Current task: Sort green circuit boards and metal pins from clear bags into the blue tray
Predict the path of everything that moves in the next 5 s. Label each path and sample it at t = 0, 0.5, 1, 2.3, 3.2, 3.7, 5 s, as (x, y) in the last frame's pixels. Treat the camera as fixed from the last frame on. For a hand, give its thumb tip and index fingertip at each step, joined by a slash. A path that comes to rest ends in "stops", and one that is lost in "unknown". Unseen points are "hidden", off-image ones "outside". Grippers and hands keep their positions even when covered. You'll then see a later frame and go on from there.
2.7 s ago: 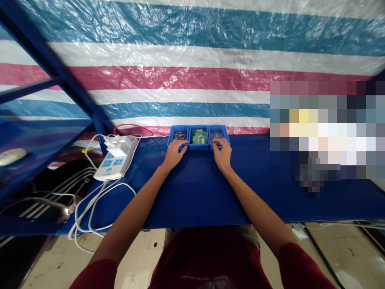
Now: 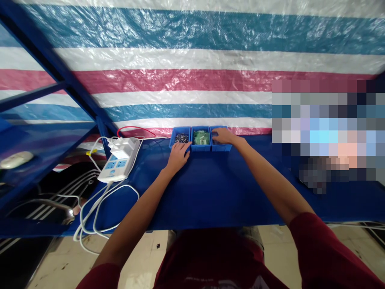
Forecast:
bunch of small clear bags: (219, 140) (220, 142) hidden (219, 140) (220, 125) (197, 161) (199, 168)
left hand: (189, 151)/(192, 143) (189, 151)/(192, 143) (190, 149)/(194, 142) (210, 160)/(214, 151) (189, 147)/(196, 145) (182, 144)/(184, 139) (197, 145)/(206, 132)
right hand: (214, 138)/(211, 136) (220, 146)/(215, 141) unknown

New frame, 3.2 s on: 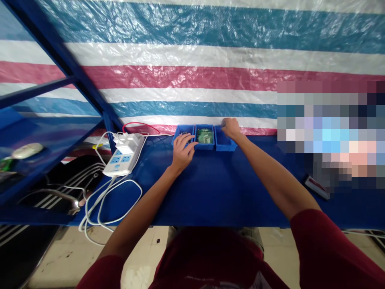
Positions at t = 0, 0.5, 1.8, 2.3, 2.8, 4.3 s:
bunch of small clear bags: (224, 124) (200, 159) (202, 166) (209, 166) stops
bunch of green circuit boards: (205, 136) (205, 136) (206, 136) hidden hidden (206, 161)
left hand: (193, 146)/(199, 143) (185, 141)/(188, 137) (200, 143)/(209, 131) unknown
right hand: (225, 128)/(223, 126) (204, 160)/(198, 158) (200, 167)/(201, 147) (212, 153)/(209, 141) (216, 152)/(211, 143) (214, 137)/(210, 134)

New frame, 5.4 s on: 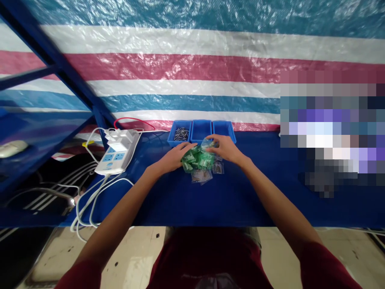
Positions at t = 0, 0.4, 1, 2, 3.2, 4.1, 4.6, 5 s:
blue plastic tray: (180, 133) (180, 133) (180, 133) (180, 132) (205, 133) (197, 133) stops
bunch of small clear bags: (206, 173) (206, 173) (201, 176) (216, 169) stops
bunch of green circuit boards: (197, 160) (198, 158) (197, 160) (182, 162) stops
bunch of metal pins: (181, 134) (181, 134) (181, 134) (181, 133) (207, 139) (203, 157) stops
left hand: (189, 160)/(197, 146) (189, 160)/(196, 148) (200, 175)/(192, 150) (181, 147)/(184, 139) (209, 164)/(206, 162) (208, 157)/(195, 141) stops
right hand: (206, 149)/(204, 140) (207, 168)/(208, 148) (203, 173)/(208, 149) (203, 170)/(208, 150) (212, 132)/(213, 121) (204, 147)/(204, 127) (203, 148)/(201, 131) (206, 146)/(205, 130)

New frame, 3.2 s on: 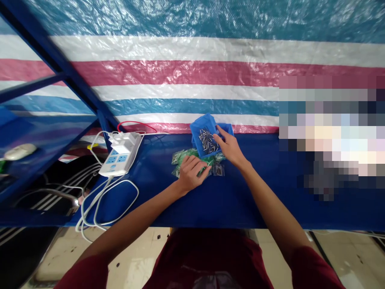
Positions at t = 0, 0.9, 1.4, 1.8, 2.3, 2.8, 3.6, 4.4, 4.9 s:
blue plastic tray: (205, 135) (197, 136) (198, 136) (200, 135) (206, 130) (205, 129) (178, 137) (183, 135) (182, 135)
bunch of small clear bags: (217, 169) (217, 169) (217, 169) (217, 169) (217, 169) (217, 169) (217, 169) (217, 169) (198, 175)
bunch of green circuit boards: (185, 161) (185, 161) (185, 161) (185, 161) (185, 161) (185, 161) (185, 161) (185, 161) (196, 164)
bunch of metal pins: (207, 141) (203, 159) (204, 159) (204, 159) (204, 159) (204, 159) (204, 159) (204, 159) (200, 160)
left hand: (209, 165)/(206, 164) (209, 159)/(195, 143) (209, 159)/(195, 142) (208, 159)/(197, 142) (204, 160)/(198, 141) (205, 152)/(205, 147) (174, 147)/(177, 148) (182, 147)/(184, 138) (197, 176)/(197, 150)
right hand: (212, 134)/(213, 123) (204, 149)/(204, 130) (203, 150)/(201, 133) (206, 148)/(205, 133) (211, 144)/(213, 126) (217, 134)/(219, 120) (206, 178)/(206, 178) (210, 165)/(210, 147) (201, 179)/(202, 152)

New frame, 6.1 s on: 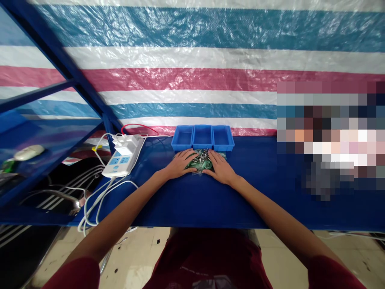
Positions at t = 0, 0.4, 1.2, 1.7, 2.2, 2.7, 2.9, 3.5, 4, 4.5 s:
thin metal pin: hidden hidden hidden (207, 151) (209, 144) (203, 149) (202, 149) (204, 143) (203, 148) (203, 150)
left hand: (197, 170)/(199, 154) (197, 169)/(199, 152) (196, 161)/(199, 151) (199, 145)/(201, 144) (196, 141)/(198, 141) (200, 151)/(200, 148) (200, 152)/(199, 151) (201, 145)/(200, 145) (200, 147)/(200, 150) (200, 149)/(201, 148)
right hand: (202, 171)/(206, 151) (202, 171)/(203, 151) (208, 157)/(205, 154) (208, 151)/(207, 153) (209, 144)/(208, 145) (206, 147)/(205, 149) (205, 148)/(203, 150) (207, 142)/(206, 145) (206, 147)/(206, 151) (205, 151)/(203, 155)

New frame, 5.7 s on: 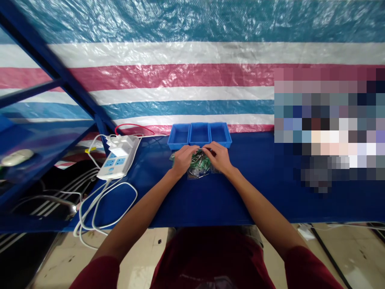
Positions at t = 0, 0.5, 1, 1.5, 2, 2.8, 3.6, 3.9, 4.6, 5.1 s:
thin metal pin: (200, 149) (182, 127) (180, 136) stops
small bagged green circuit board: hidden hidden hidden (201, 144) (202, 146) (198, 133) (194, 138) stops
left hand: (195, 150)/(200, 148) (182, 132)/(181, 133) (195, 151)/(195, 151) (198, 142)/(198, 144) (201, 148)/(198, 145) (194, 136)/(196, 135) (195, 151)/(197, 151) (194, 150)/(196, 151) (197, 146)/(197, 146) (195, 145)/(195, 148)
right hand: (203, 148)/(201, 151) (209, 143)/(205, 145) (207, 145)/(205, 147) (205, 145)/(204, 144) (206, 145)/(205, 146) (209, 143)/(207, 138) (205, 149)/(205, 151) (206, 148)/(205, 150) (204, 147)/(202, 150) (203, 148)/(202, 151)

